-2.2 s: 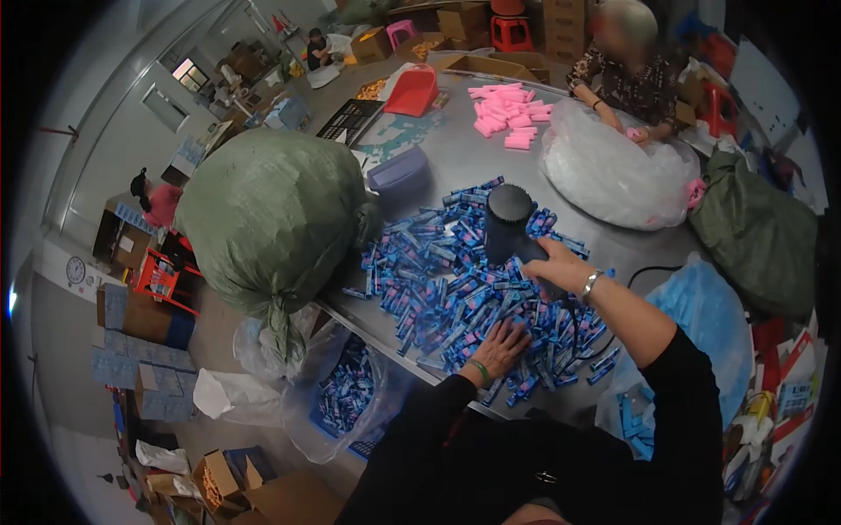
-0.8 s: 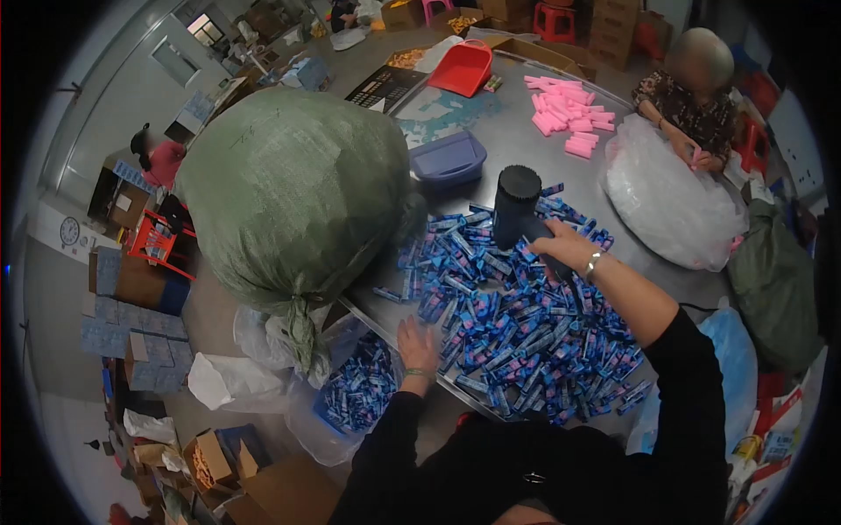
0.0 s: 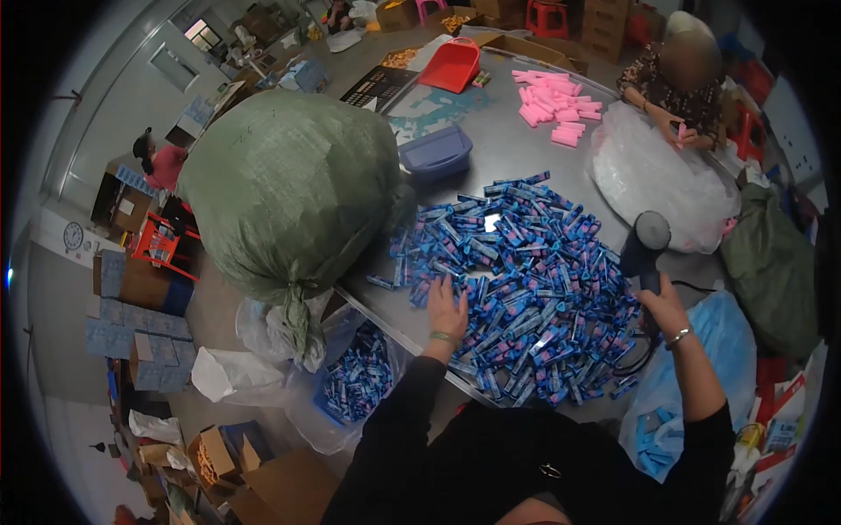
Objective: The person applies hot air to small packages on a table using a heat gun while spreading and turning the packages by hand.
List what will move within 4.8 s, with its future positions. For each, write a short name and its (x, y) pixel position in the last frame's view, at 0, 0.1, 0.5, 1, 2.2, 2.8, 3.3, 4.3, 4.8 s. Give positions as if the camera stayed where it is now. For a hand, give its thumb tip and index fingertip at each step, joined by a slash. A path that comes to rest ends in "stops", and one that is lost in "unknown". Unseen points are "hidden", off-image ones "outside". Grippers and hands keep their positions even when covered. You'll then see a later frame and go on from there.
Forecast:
dark blue heat gun: (644, 252) (613, 262) (661, 275) (663, 298) (589, 324) (629, 338) (557, 325) (652, 367) (618, 319)
pile of small blue packages: (519, 289) (518, 288) (526, 292) (530, 295) (518, 293) (523, 295) (522, 289) (544, 306) (532, 310)
left hand: (463, 293)/(447, 275) (476, 293)/(461, 273) (537, 325)/(526, 298) (549, 384)/(561, 354) (465, 357)/(439, 344) (484, 353)/(461, 338) (449, 350)/(432, 339) (473, 338)/(460, 322) (471, 348)/(460, 336)
right hand: (639, 291)/(645, 282) (615, 306)/(619, 292) (657, 324)/(660, 306) (662, 346)/(667, 325) (613, 371)/(606, 345) (641, 385)/(641, 359) (583, 369)/(578, 338) (661, 415)/(657, 387) (621, 369)/(621, 344)

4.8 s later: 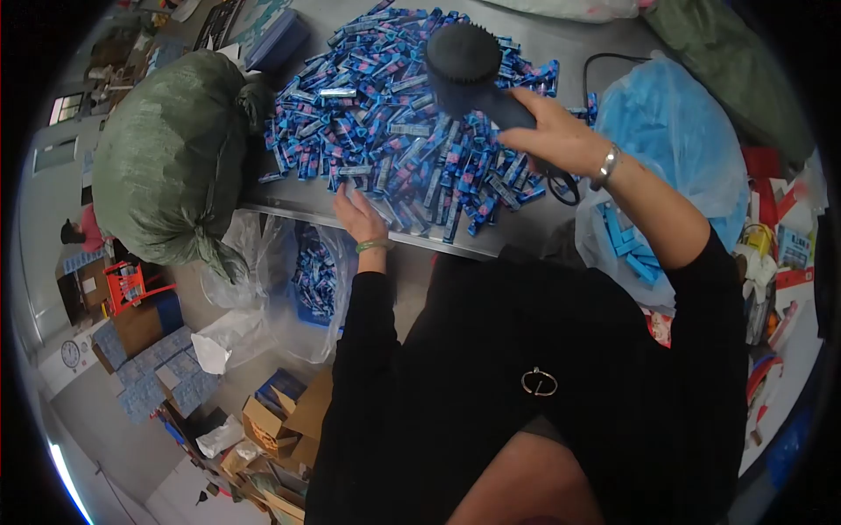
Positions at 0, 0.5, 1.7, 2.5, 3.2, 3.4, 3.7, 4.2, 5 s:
dark blue heat gun: (467, 79) (475, 36) (318, 2) outside (286, 21) outside (291, 40) (291, 33) (245, 43)
pile of small blue packages: (407, 125) (403, 119) (376, 117) (388, 104) (390, 110) (393, 104) (387, 109) (395, 119) (378, 121)
left hand: (356, 192)/(343, 185) (327, 202)/(314, 199) (269, 158)/(261, 157) (335, 81)/(326, 69) (298, 145)/(278, 148) (315, 129)/(296, 122) (301, 157)/(278, 156) (323, 172)/(304, 170) (272, 181)/(260, 183)
right hand: (500, 136)/(499, 110) (486, 98)/(495, 81) (323, 25)/(342, 11) (306, 2)/outside (300, 38)/(313, 30) outside (311, 53)/(325, 46) (308, 52)/(325, 44) (250, 66)/(268, 53)

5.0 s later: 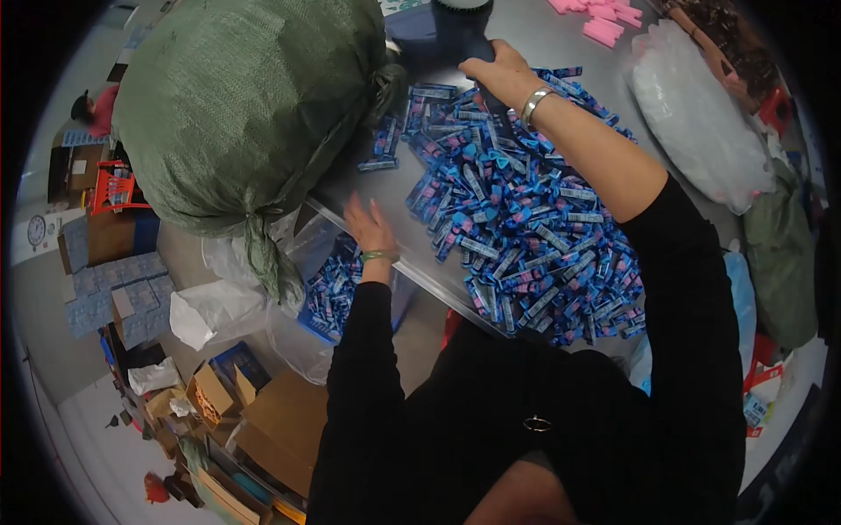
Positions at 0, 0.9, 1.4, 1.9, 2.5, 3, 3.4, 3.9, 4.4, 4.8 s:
dark blue heat gun: (463, 29) (526, 40) (648, 99) (575, 107) (476, 64) (630, 66) (676, 84) (637, 48) (702, 158) (658, 164)
pile of small blue packages: (526, 207) (541, 202) (552, 201) (553, 218) (534, 211) (544, 199) (550, 194) (558, 187) (572, 191) (566, 203)
left hand: (373, 201)/(353, 193) (441, 162)/(427, 144) (506, 167)/(479, 140) (540, 244)/(548, 217) (418, 215)/(398, 202) (432, 153)/(415, 134) (523, 97)/(508, 76) (546, 86)/(530, 66) (580, 162)/(574, 141) (538, 235)/(545, 210)
right hand: (458, 66)/(475, 60) (519, 63)/(532, 63) (655, 135)/(660, 132) (588, 153)/(588, 141) (476, 111)/(486, 95) (615, 75)/(623, 79) (664, 95)/(670, 103) (636, 74)/(638, 80) (709, 207)/(701, 194) (670, 229)/(662, 203)

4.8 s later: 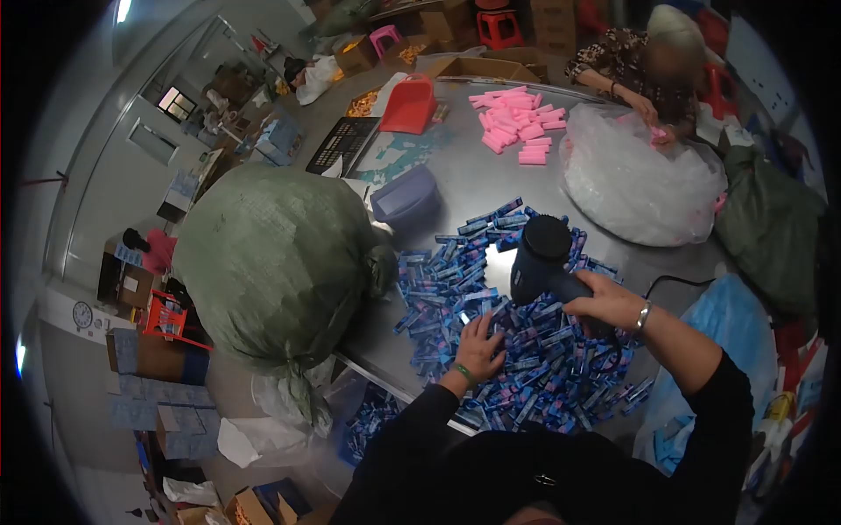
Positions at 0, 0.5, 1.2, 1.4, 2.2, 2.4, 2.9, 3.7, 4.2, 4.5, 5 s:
dark blue heat gun: (544, 265) (542, 305) (571, 289) (547, 284) (657, 276) (663, 260) (587, 239) (523, 215) (526, 257) (530, 212) (466, 215)
pile of small blue packages: (519, 322) (511, 342) (519, 347) (520, 348) (527, 332) (530, 333) (523, 330) (515, 328) stops
left hand: (502, 353)/(502, 332) (477, 382)/(467, 361) (486, 398)/(461, 382) (481, 397)/(455, 383) (568, 371)/(571, 342) (547, 337)/(548, 309) (490, 307)/(482, 287) (437, 349)/(416, 342) (442, 371)/(419, 358) (435, 370)/(412, 358) (407, 303)/(393, 299)
right hand: (567, 310)/(566, 292) (568, 347)/(568, 329) (579, 327)/(586, 309) (560, 326)/(564, 307) (651, 328)/(656, 318) (657, 300)/(662, 296) (580, 270)/(591, 262) (510, 241)/(518, 231) (546, 287)/(551, 276) (520, 229)/(535, 222) (458, 226)/(473, 221)

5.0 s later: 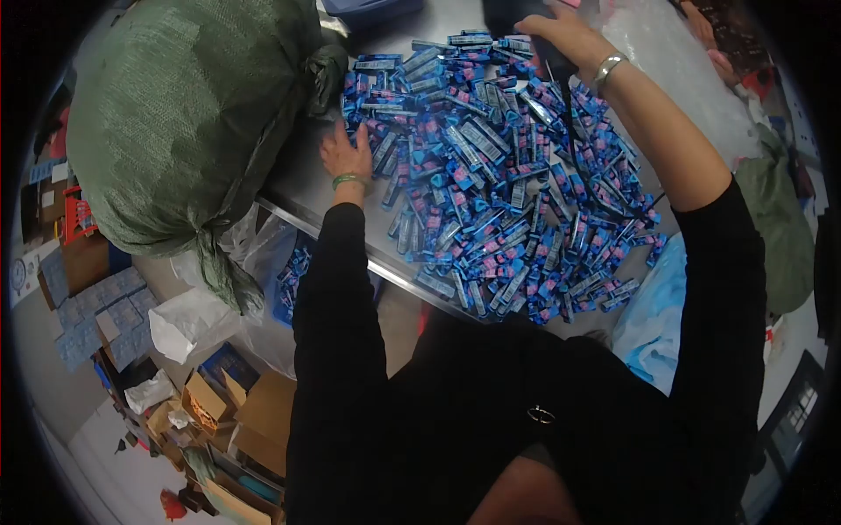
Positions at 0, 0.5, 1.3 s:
dark blue heat gun: (518, 16) (513, 63) (450, 54)
pile of small blue packages: (499, 177) (503, 185) (507, 192)
left hand: (362, 127)/(341, 120) (377, 101)/(351, 91) (420, 244)/(379, 218)
right hand: (507, 25)/(520, 29) (550, 119)/(540, 100) (435, 98)/(448, 85)

